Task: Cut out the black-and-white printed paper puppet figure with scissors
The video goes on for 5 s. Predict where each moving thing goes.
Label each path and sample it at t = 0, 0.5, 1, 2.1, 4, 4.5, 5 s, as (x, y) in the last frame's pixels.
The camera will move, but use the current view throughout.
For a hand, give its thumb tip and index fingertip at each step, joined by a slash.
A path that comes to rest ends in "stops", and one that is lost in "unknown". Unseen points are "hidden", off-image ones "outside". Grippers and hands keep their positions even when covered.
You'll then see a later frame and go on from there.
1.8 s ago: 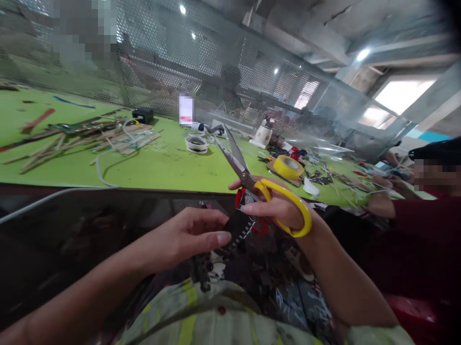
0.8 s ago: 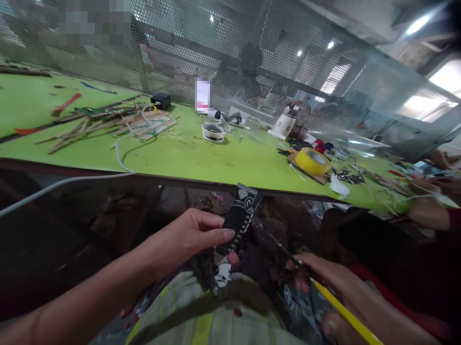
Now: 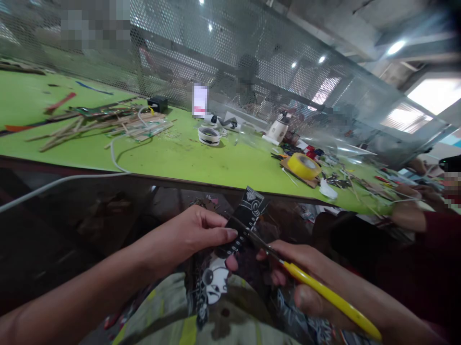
left hand: (242, 241)/(243, 259) (246, 237)/(243, 257) (246, 234)/(243, 253) (246, 231)/(242, 252) (249, 229)/(246, 248) (247, 231)/(242, 251) (246, 230)/(241, 250)
right hand: (305, 301)/(259, 268) (297, 304)/(259, 273) (287, 291)/(242, 266) (281, 284)/(251, 267) unknown

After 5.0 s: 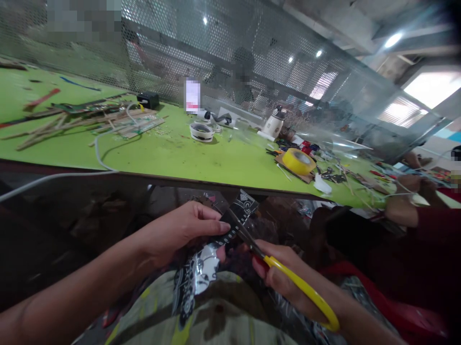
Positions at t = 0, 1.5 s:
right hand: (265, 278)/(255, 278) (257, 284)/(263, 280)

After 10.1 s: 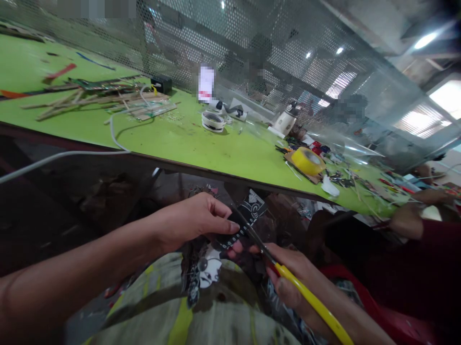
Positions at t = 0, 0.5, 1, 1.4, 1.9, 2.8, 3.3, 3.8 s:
black-and-white printed paper puppet figure: (223, 242) (222, 243) (221, 241) (221, 242) (220, 240) (229, 243) (232, 242) (239, 242)
left hand: (246, 235)/(244, 242) (248, 235)/(246, 242) (247, 228)/(244, 239) (247, 227)/(246, 237) (244, 225)/(242, 238) (243, 226)/(234, 235) (244, 227)/(229, 223) (255, 225)/(238, 217)

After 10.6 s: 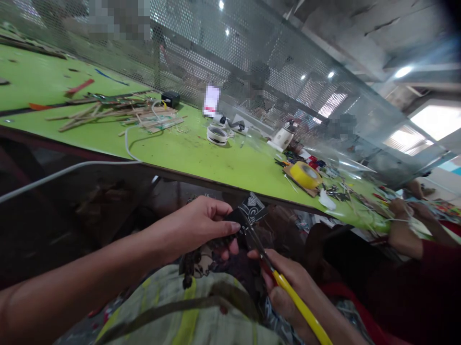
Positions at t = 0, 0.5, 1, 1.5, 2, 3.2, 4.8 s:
yellow and red handled scissors: (277, 276) (277, 275) (275, 275) (272, 273) (270, 271) stops
right hand: (271, 288)/(243, 261) (272, 290)/(242, 259) (272, 284)/(243, 260) (270, 285)/(244, 261) (269, 282)/(242, 256) (267, 274)/(244, 259) (267, 271)/(243, 267)

